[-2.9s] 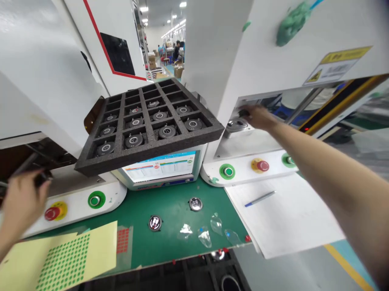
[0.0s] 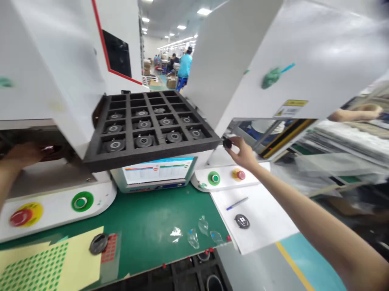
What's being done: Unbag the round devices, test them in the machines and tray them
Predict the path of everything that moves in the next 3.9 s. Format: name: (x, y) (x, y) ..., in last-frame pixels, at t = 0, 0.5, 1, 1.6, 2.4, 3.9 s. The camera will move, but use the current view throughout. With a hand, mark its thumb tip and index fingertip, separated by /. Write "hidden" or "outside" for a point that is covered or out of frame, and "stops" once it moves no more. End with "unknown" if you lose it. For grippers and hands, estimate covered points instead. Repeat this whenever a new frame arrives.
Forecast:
round black watch device: hidden hidden (53, 151) (27, 156) (27, 156) hidden
round black watch device: (227, 143) (221, 136) (221, 137) (222, 140) (222, 140) hidden
right hand: (223, 150)/(224, 143) (218, 132)/(218, 129) (216, 138)/(216, 135) (155, 195)/(158, 190) unknown

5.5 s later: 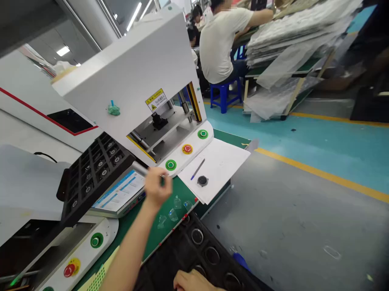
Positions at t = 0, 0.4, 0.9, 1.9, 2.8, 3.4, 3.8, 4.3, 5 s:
round black watch device: (202, 181) (205, 179) (145, 289) outside outside outside outside outside outside
clear plastic film with blue tab: (188, 205) (188, 205) (188, 205) (188, 205) (188, 205) (185, 213) outside outside hidden
left hand: (164, 169)/(166, 169) (211, 177)/(208, 174) outside outside outside outside outside outside outside
right hand: outside/(170, 287) (181, 290)/(172, 285) (179, 286)/(178, 278) unknown

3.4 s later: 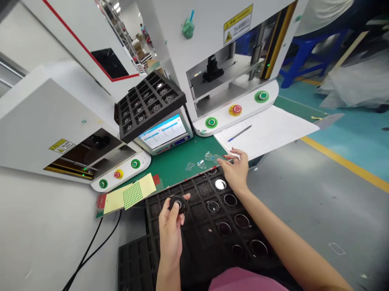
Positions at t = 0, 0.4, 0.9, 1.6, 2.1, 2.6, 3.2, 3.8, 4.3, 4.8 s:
round black watch device: (177, 204) (186, 211) (191, 216) (188, 204) (205, 191) (217, 208) stops
round black watch device: hidden hidden hidden hidden hidden hidden hidden hidden outside (129, 287)
clear plastic film with blue tab: (218, 159) (197, 213) (191, 219) hidden hidden hidden hidden hidden hidden hidden
left hand: (181, 200)/(181, 202) (185, 204)/(190, 201) (180, 217)/(192, 205) (183, 200)/(186, 198) (208, 193)/(208, 191) (196, 195)/(196, 188) (202, 216)/(203, 211) (213, 233)/(213, 230) outside (123, 285)/(130, 281)
right hand: (218, 159)/(229, 154) (205, 214)/(214, 202) (202, 221)/(201, 209) (230, 188)/(241, 180) (249, 194)/(255, 188) (226, 202)/(228, 200) (215, 231)/(213, 225) (211, 233)/(213, 225) unknown

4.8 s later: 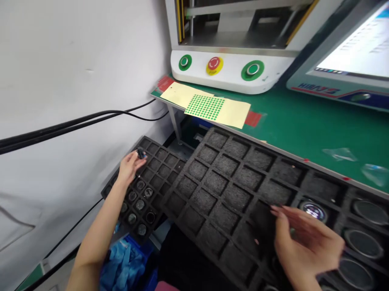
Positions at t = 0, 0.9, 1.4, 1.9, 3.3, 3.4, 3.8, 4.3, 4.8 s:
round black watch device: (141, 154) (225, 211) (221, 218) (221, 218) hidden hidden hidden hidden hidden
round black watch device: (148, 192) (148, 192) (146, 190) (149, 190) (264, 212) (273, 224) (344, 284) outside (337, 290)
left hand: (142, 149)/(145, 152) (235, 213)/(236, 210) (152, 187)/(154, 186) (154, 184)/(151, 184) (269, 217)/(263, 198) (276, 229)/(270, 204) outside/(344, 255) outside/(338, 276) outside/(342, 264)
right hand: (273, 209)/(292, 215) (308, 127)/(330, 118) unknown

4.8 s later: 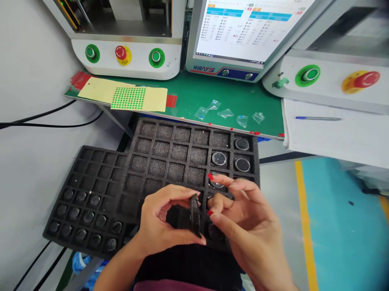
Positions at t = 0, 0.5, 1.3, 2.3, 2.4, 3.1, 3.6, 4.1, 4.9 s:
round black watch device: (195, 215) (194, 216) (187, 213) (188, 212) (187, 211) (186, 209) (188, 211) (190, 210) (187, 202)
left hand: (211, 251)/(197, 196) (211, 255)/(200, 200) (201, 251)/(195, 199) (196, 243)/(197, 198) (195, 243)/(196, 198) (196, 242)/(194, 196) (198, 243)/(197, 197) (197, 244)/(198, 193) (195, 209)/(203, 214)
right hand: (210, 209)/(231, 191) (205, 223)/(221, 190) (194, 223)/(202, 184) (194, 225)/(208, 197) (192, 226)/(205, 197) (196, 228)/(213, 192) (194, 226)/(208, 189) (201, 215)/(209, 185) (197, 202)/(201, 190)

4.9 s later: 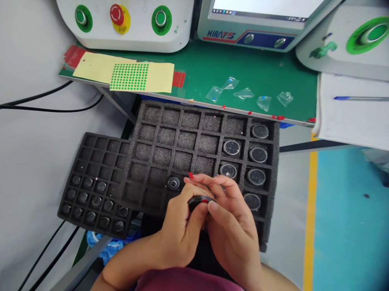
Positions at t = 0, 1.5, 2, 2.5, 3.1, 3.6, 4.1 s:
round black watch device: (173, 184) (173, 184) (173, 184) (173, 184) (188, 187) (221, 201) (230, 201)
round black watch device: (201, 201) (207, 210) (210, 210) (181, 148) stops
left hand: (206, 206)/(215, 210) (197, 189)/(215, 209) (197, 186)/(207, 211) (177, 149)/(174, 143) (185, 190)/(179, 190) (213, 235)/(208, 196) (220, 236)/(209, 186)
right hand: (210, 198)/(214, 184) (218, 226)/(259, 202) (224, 222)/(256, 200) (240, 188)/(257, 189) (210, 196)/(222, 182) (208, 202)/(206, 178) (219, 195)/(228, 185)

